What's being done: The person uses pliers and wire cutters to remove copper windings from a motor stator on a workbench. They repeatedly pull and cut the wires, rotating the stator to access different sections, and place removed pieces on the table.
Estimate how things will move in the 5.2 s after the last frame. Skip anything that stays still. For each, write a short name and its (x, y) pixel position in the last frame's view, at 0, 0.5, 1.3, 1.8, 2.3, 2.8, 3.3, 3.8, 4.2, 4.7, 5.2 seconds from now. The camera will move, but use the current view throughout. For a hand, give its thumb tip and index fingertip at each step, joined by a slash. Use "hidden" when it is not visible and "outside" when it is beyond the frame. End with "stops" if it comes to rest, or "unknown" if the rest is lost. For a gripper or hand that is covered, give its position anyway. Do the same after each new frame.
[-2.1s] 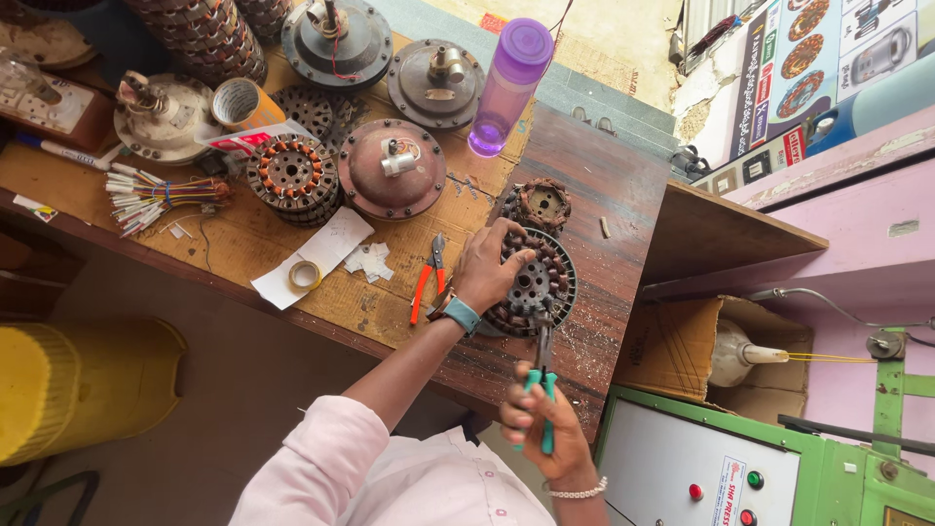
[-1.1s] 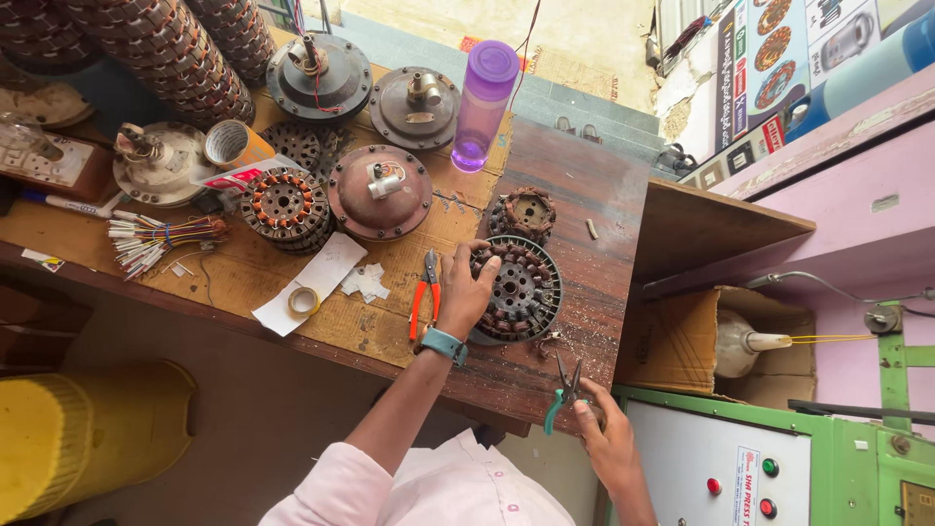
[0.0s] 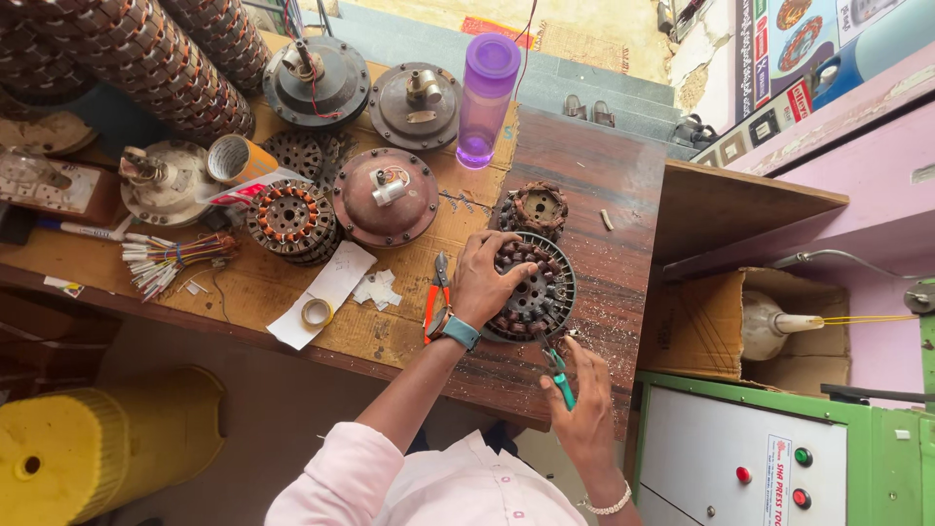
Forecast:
teal-handled pliers: (560, 376) (545, 381) (551, 370) (577, 386) (581, 380) (558, 371) (557, 370) (548, 368) (552, 368) (545, 370) (537, 362)
left hand: (536, 265)/(517, 236) (534, 266)/(516, 240) (532, 258)/(509, 237) (532, 259)/(509, 238) (509, 247)/(491, 230) (517, 238)/(503, 237) (534, 248)/(505, 237) (533, 253)/(519, 231) (531, 256)/(519, 233) (531, 255)/(519, 233) (530, 253)/(511, 233)
right hand: (547, 376)/(568, 339) (533, 393)/(519, 397) (554, 377)/(532, 371) (551, 391)/(551, 379) (594, 376)/(594, 360) (561, 388)/(571, 357) (557, 381)/(566, 349) (544, 369)/(554, 331) (545, 374)/(555, 335) (537, 380)/(526, 384) (516, 375)/(512, 356)

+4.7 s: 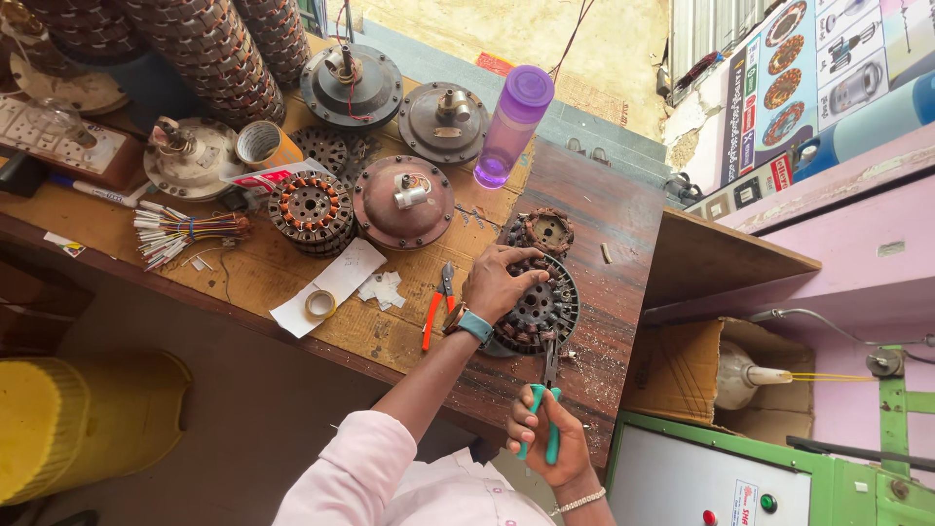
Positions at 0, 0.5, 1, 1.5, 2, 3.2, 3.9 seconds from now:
teal-handled pliers: (548, 389) (537, 382) (543, 389) (569, 415) (569, 400) (575, 393) (562, 401)
left hand: (547, 276)/(537, 254) (546, 274)/(529, 253) (543, 274)/(525, 254) (532, 264)/(512, 248) (511, 288)/(505, 266) (552, 294)/(539, 264) (551, 294)/(546, 264)
right hand: (539, 397)/(527, 400) (515, 392)/(512, 373) (526, 404)/(522, 395) (556, 419)/(555, 408) (586, 408)/(587, 385) (587, 410)/(588, 379) (572, 416)/(574, 388)

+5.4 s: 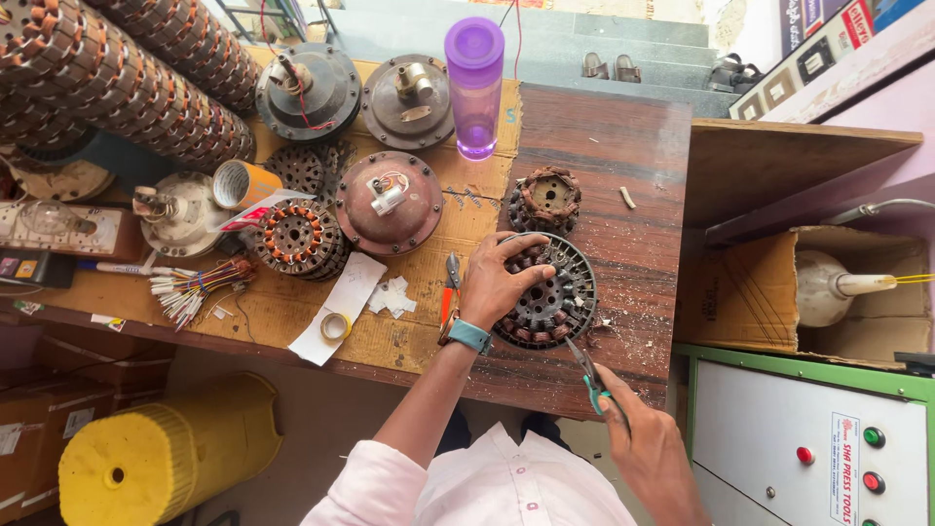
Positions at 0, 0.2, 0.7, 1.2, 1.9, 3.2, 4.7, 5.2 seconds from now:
teal-handled pliers: (590, 377) (591, 378) (583, 373) (582, 371) (571, 377) (574, 355) (615, 380) (593, 379)
left hand: (551, 275)/(542, 243) (552, 274)/(541, 241) (550, 272)/(540, 241) (547, 271)/(538, 239) (548, 272)/(537, 239) (539, 260)/(517, 237) (522, 249)/(501, 235) (514, 271)/(491, 245)
right hand: (604, 403)/(601, 365) (602, 396)/(602, 363) (596, 396)/(596, 364) (594, 390)/(591, 355) (581, 399)/(562, 360) (564, 363)/(568, 340) (604, 380)/(617, 383) (605, 392)/(605, 359)

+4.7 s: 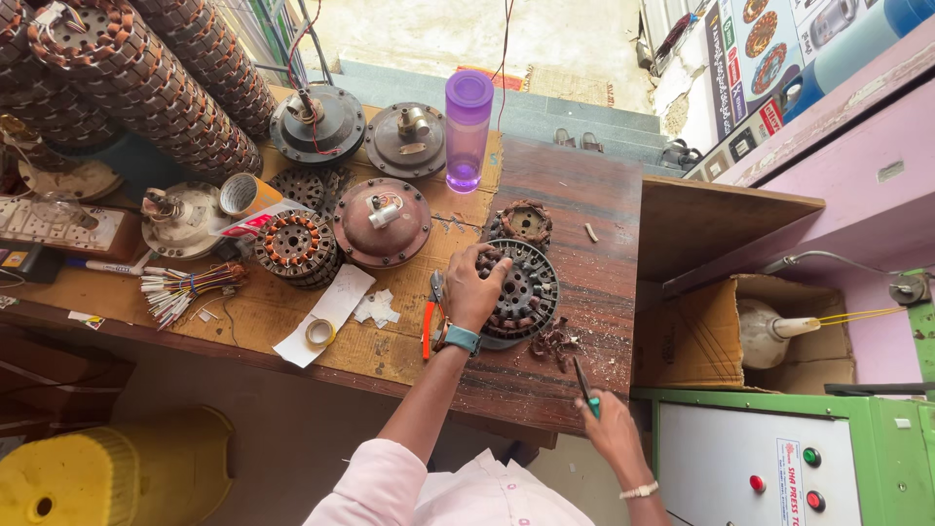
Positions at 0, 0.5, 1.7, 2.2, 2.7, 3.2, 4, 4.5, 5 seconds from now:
teal-handled pliers: (587, 396) (569, 379) (544, 370) (541, 367) (533, 380) (580, 383) (568, 379) (559, 368) (551, 362)
left hand: (506, 262)/(488, 250) (499, 281)/(478, 259) (514, 279)/(497, 258) (513, 275)/(496, 253) (516, 276)/(499, 255) (513, 270)/(495, 251) (489, 270)/(480, 258) (505, 261)/(488, 250) (522, 278)/(508, 249)
right hand: (576, 395)/(589, 400) (579, 389)/(579, 362) (532, 394)/(528, 370) (533, 383)/(537, 375) (539, 386)/(514, 374) (557, 386)/(561, 376) (584, 379)/(578, 379) (567, 381)/(576, 353) (548, 364)/(551, 338)

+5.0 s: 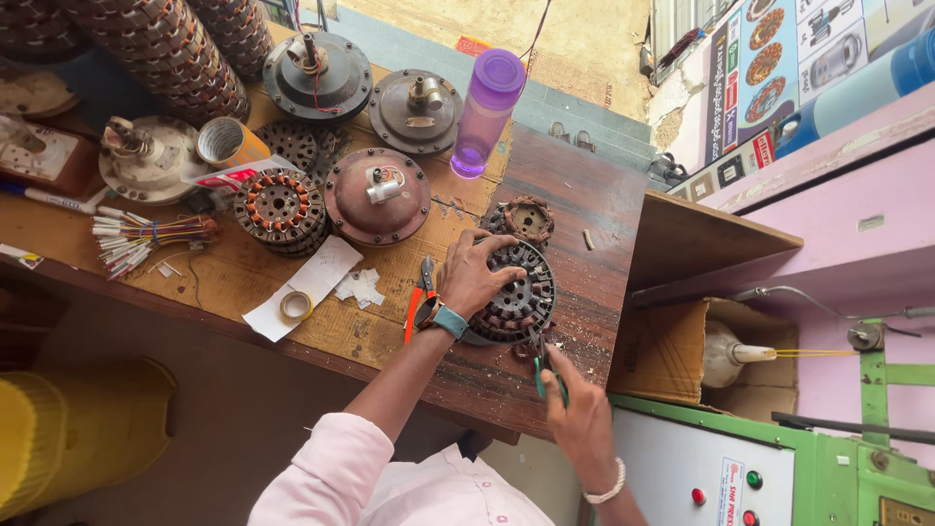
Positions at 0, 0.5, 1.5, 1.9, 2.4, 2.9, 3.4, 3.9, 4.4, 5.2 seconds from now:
teal-handled pliers: (542, 367) (538, 372) (519, 368) (530, 371) (554, 416) (564, 389) (569, 371) (546, 359) (545, 371) (526, 355)
left hand: (522, 276)/(510, 243) (516, 274)/(501, 241) (513, 264)/(496, 239) (516, 266)/(500, 239) (511, 260)/(495, 239) (503, 260)/(487, 243) (524, 243)/(510, 240) (531, 253)/(509, 240) stops
right hand: (539, 369)/(544, 342) (512, 374)/(542, 334) (508, 389)/(504, 357) (514, 381)/(510, 370) (542, 416)/(543, 405) (573, 400)/(571, 374) (571, 369)/(572, 348) (546, 364)/(553, 336) (528, 378)/(554, 338) (523, 356)/(527, 354)

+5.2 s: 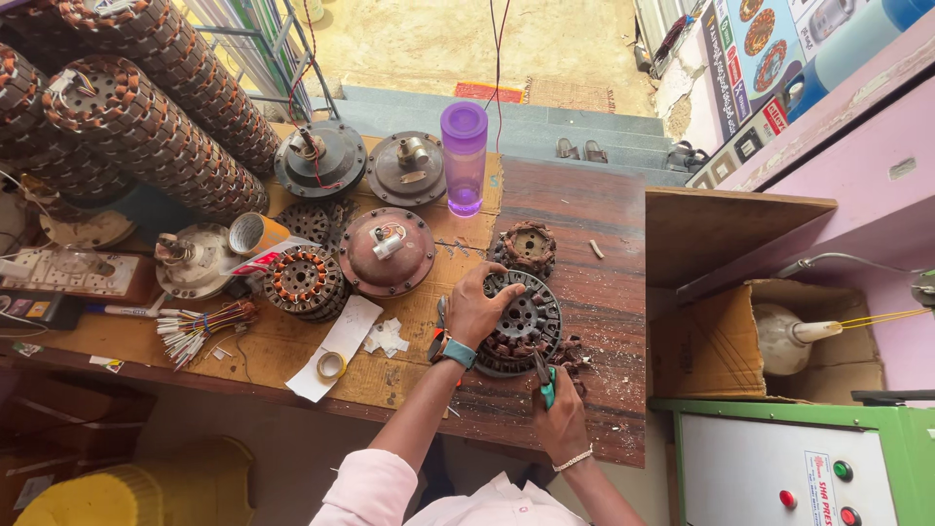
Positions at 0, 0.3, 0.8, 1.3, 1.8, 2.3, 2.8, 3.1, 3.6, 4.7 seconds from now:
teal-handled pliers: (545, 383) (547, 395) (588, 404) (580, 400) (571, 394) (550, 390) (552, 388) (551, 386) (544, 376) (583, 418)
left hand: (523, 288)/(502, 273) (522, 286)/(500, 273) (520, 285)/(502, 273) (511, 283)/(498, 264) (495, 284)/(485, 274) (515, 298)/(501, 266) (516, 299)/(498, 263) (514, 299)/(493, 269) (511, 294)/(491, 272) (503, 284)/(486, 266)
right hand: (542, 384)/(546, 382) (549, 413)/(530, 384) (568, 412)/(567, 395) (586, 408)/(596, 384) (571, 404)/(576, 377) (551, 394)/(551, 363) (539, 397)/(551, 356) (541, 400)/(540, 400) (539, 380)/(545, 381) (572, 419)/(570, 416)

